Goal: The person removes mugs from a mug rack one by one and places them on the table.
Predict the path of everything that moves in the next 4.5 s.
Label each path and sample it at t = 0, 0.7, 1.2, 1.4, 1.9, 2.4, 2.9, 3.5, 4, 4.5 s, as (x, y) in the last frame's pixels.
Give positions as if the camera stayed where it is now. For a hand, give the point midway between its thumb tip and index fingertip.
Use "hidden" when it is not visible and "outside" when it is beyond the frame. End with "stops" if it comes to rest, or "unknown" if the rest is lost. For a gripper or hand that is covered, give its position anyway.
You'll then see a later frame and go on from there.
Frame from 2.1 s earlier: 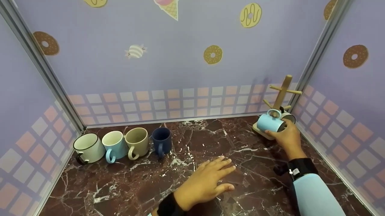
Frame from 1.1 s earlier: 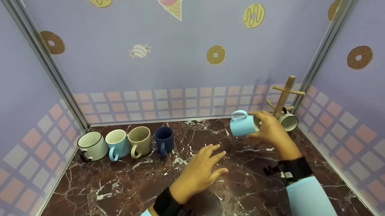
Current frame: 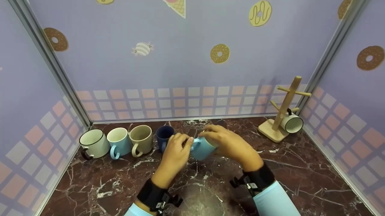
light blue mug: (203, 148) (205, 157) (207, 144) (207, 140) (196, 136) (189, 136) stops
left hand: (192, 138) (198, 150) (200, 144) (202, 143) (195, 143) (189, 142) (187, 142) (185, 143) (202, 143) (215, 149)
right hand: (203, 143) (205, 151) (209, 135) (212, 134) (213, 132) (214, 132) (212, 134) (212, 134) (219, 134) (235, 128)

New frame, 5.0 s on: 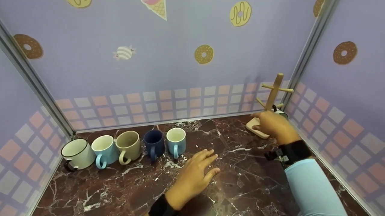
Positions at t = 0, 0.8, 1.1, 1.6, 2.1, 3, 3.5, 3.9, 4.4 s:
white ribbed mug with black handle: (281, 115) (281, 115) (281, 115) (276, 119) (275, 121) (270, 124) stops
left hand: (216, 159) (226, 168) (230, 172) (234, 177) unknown
right hand: (249, 121) (280, 86) (280, 75) (276, 76) (277, 74) (277, 76) (279, 77) (281, 74) (281, 74)

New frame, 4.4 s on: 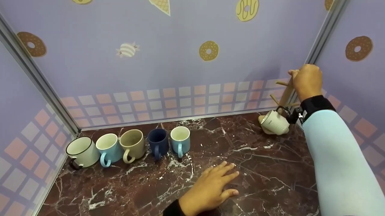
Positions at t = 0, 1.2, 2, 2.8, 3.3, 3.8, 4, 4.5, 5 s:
white ribbed mug with black handle: (275, 122) (275, 123) (275, 122) (270, 123) (239, 120) (201, 124) (195, 128) (189, 133) (187, 136)
right hand: (289, 71) (296, 103) (274, 122) (270, 126) (241, 124) (203, 126) (198, 129) (192, 136) (204, 123)

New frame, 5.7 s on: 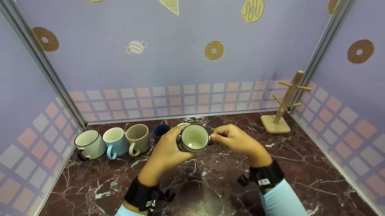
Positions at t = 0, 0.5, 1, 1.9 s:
white ribbed mug with black handle: (194, 139) (203, 126) (208, 127) (205, 133)
right hand: (211, 138) (216, 127) (216, 129) (204, 139)

